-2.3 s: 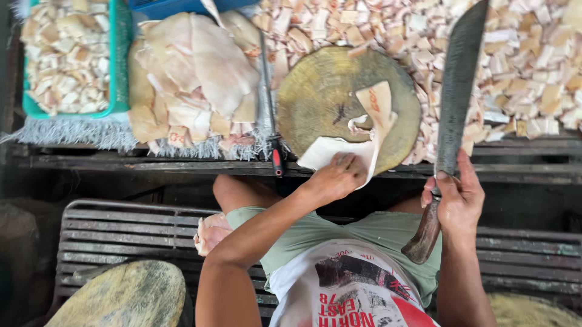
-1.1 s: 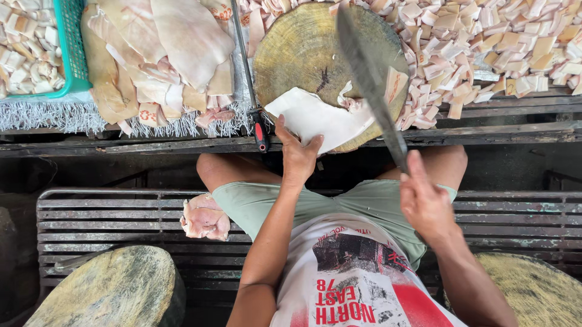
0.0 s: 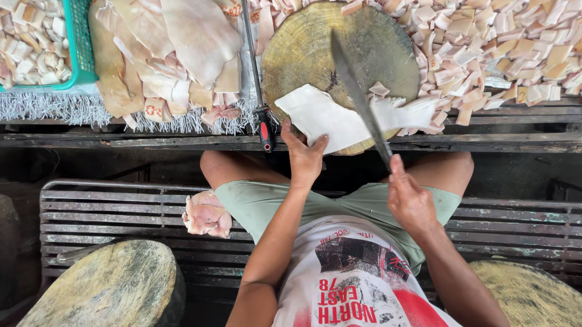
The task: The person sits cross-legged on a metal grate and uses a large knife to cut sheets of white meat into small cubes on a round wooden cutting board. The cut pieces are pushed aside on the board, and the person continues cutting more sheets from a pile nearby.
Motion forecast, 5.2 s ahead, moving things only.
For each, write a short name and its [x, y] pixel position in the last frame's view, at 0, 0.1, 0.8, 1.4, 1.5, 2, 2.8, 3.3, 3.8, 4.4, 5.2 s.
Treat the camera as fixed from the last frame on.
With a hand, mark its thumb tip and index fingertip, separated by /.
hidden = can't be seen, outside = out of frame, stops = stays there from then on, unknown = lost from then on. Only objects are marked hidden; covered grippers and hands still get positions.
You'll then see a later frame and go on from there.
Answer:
large knife: [363, 107] [350, 119] [356, 117] [387, 110] [387, 110] [349, 114] [367, 122] [345, 115] [381, 113] [346, 116] [342, 127]
large white meat sheet: [332, 121] [319, 120] [318, 115] [325, 123] [324, 122] [324, 128] [319, 133] [328, 127] [330, 122] [336, 122] [342, 115]
left hand: [325, 138]/[290, 120] [326, 139]/[289, 120] [325, 137]/[290, 118] [304, 134]/[302, 116] [306, 130]/[304, 114] [309, 131]/[307, 114] [306, 133]/[302, 117] [311, 125]/[303, 110] [310, 125]/[304, 111] [315, 125]/[309, 113] [313, 143]/[304, 113]
right hand: [392, 183]/[396, 157] [381, 185]/[381, 157] [391, 189]/[391, 159] [408, 181]/[414, 151] [407, 180]/[415, 152] [384, 183]/[382, 155] [402, 183]/[401, 155] [379, 181]/[379, 154] [383, 180]/[386, 151] [380, 189]/[380, 160] [380, 192]/[377, 162]

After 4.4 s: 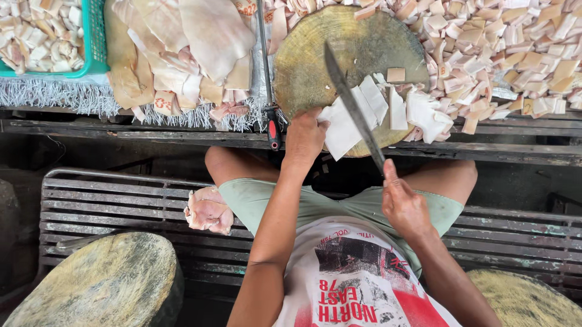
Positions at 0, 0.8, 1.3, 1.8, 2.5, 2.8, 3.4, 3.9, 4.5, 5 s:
large knife: [358, 116] [353, 127] [444, 120] [416, 117] [372, 63] [369, 47] [458, 67] [390, 48] [540, 93] [516, 95]
large white meat sheet: [348, 121] [354, 115] [376, 122] [381, 124] [349, 85] [318, 49] [324, 48] stops
ragged white meat piece: [427, 114] [427, 114] [427, 114] [427, 114] [427, 114] [427, 114] [427, 114] [427, 114] [472, 117] [434, 94]
left hand: [327, 123]/[321, 111] [324, 142]/[316, 111] [337, 147]/[398, 94] [357, 134]/[385, 94] [335, 103]/[337, 67] [320, 67]/[310, 17] [425, 106]/[425, 86] [328, 51]/[319, 22] [458, 113]/[445, 81] [421, 88]/[410, 53]
right hand: [387, 189]/[389, 161] [388, 192]/[387, 163] [435, 169]/[455, 141] [410, 155]/[425, 129] [366, 95]/[369, 73] [368, 77]/[379, 45] [443, 100]/[461, 69] [383, 81]/[396, 47] [518, 113]/[552, 84] [498, 126]/[523, 97]

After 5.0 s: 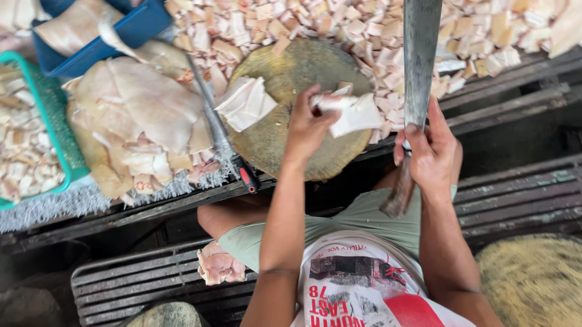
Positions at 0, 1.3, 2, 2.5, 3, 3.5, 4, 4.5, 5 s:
large knife: [416, 95] [317, 133] [300, 142] [346, 139] [370, 135] [373, 132] [369, 129] [340, 113] [205, 137]
ragged white meat piece: [350, 114] [302, 160] [305, 168] [294, 144] [286, 139] stops
small meat scrap: hidden hidden [309, 122] [309, 122] [334, 108] [345, 102] [349, 109] [320, 118] hidden
left hand: [339, 111]/[317, 84] [291, 141]/[281, 133] [296, 144]/[287, 137] [301, 125]/[291, 106] [339, 127]/[333, 92] [343, 110]/[342, 94] [355, 113]/[353, 101] [327, 122]/[319, 121] [192, 159]/[190, 159]
right hand: [412, 129]/[424, 95] [361, 199]/[356, 168] [361, 200]/[339, 171] [377, 189]/[373, 159] [384, 167]/[382, 141] [390, 163]/[381, 139] [387, 159]/[375, 136] [361, 153]/[350, 127] [223, 158]/[214, 133]

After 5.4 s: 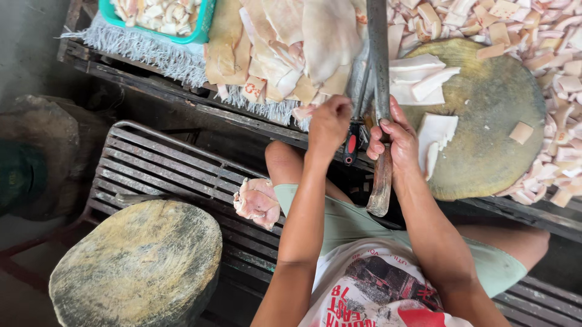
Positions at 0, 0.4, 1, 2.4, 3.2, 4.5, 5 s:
large knife: [381, 86] [513, 140] [505, 153] [503, 157] [496, 149] [560, 184] outside
ragged white meat piece: [436, 139] [438, 148] [475, 151] [481, 157] [469, 181] hidden hidden
narrow white meat strip: hidden hidden hidden hidden hidden [493, 171] [504, 175]
left hand: [347, 108]/[348, 105] [443, 153]/[423, 136] [486, 153]/[468, 117] [475, 146]/[464, 126] [463, 184]/[468, 176] [480, 161]/[488, 150] [491, 176]/[481, 168]
right hand: [385, 123]/[390, 95] [500, 179]/[524, 148] [501, 230]/[524, 200] [500, 241]/[519, 217] [501, 216]/[522, 187] [539, 245]/[572, 220] [572, 264]/outside

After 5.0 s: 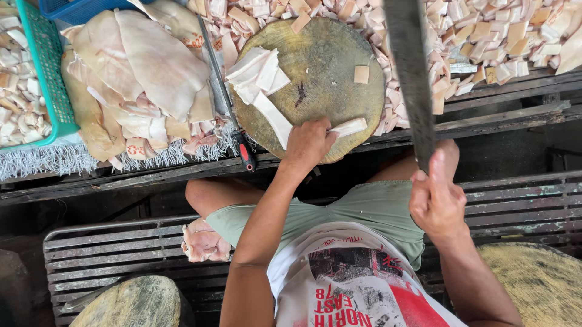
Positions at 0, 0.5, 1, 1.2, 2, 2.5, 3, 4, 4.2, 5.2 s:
large knife: [416, 91] [387, 93] [364, 105] [411, 101] [343, 130] [351, 133] [407, 86] [397, 93] [366, 102] [366, 108]
narrow white meat strip: [346, 128] [346, 127] [336, 134] [338, 131] [335, 134] hidden hidden hidden hidden hidden
long white meat strip: [274, 118] [274, 118] [274, 118] [274, 118] [274, 118] [274, 117] [340, 117] [340, 134] [340, 135] [334, 136]
left hand: [336, 134]/[327, 131] [342, 132]/[335, 126] [327, 146]/[320, 132] [330, 145]/[322, 132] [328, 143]/[322, 136] [307, 141]/[282, 125] [329, 142]/[335, 119] [317, 161]/[320, 141] [318, 158]/[320, 143] [319, 152]/[326, 140]
right hand: [420, 178]/[436, 153] [415, 177]/[421, 145] [403, 181]/[403, 151] [419, 180]/[430, 159] [386, 194]/[381, 165] [399, 191]/[394, 163] [423, 147]/[428, 115] [423, 182]/[432, 152] [402, 187]/[404, 159] [397, 189]/[400, 167]

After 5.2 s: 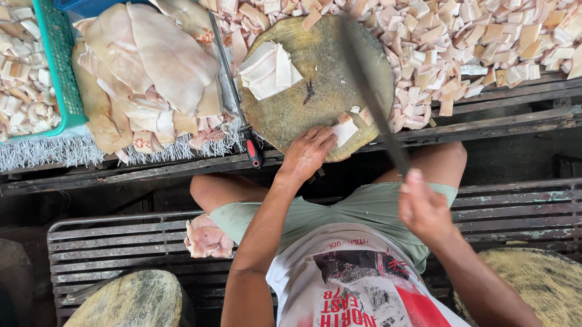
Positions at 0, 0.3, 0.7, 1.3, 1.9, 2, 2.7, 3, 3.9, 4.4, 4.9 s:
large knife: [375, 104] [360, 122] [360, 123] [399, 100] [368, 114] [378, 112] [367, 115] [360, 125] [402, 103] [415, 85] [387, 96]
short white meat strip: hidden hidden hidden [335, 91] [359, 125] [358, 124] [359, 120] [368, 109] hidden hidden hidden
short white meat strip: hidden hidden hidden hidden hidden hidden hidden hidden [338, 99] [351, 131] [348, 129]
left hand: [325, 148]/[332, 136] [327, 147]/[329, 140] [290, 104]/[277, 92] [331, 107]/[330, 84] [350, 143]/[344, 126] [349, 143]/[344, 127] [319, 113]/[316, 107] [267, 88]/[252, 67] [323, 109]/[324, 95] [331, 153]/[334, 129] [336, 147]/[337, 135]
right hand: [403, 187]/[407, 164] [402, 193]/[403, 163] [406, 184]/[401, 155] [413, 159]/[419, 128] [405, 185]/[404, 156] [413, 186]/[416, 157] [408, 191]/[411, 160] [402, 182]/[399, 153] [417, 161]/[424, 131] [431, 173]/[446, 147] [420, 183]/[426, 152]

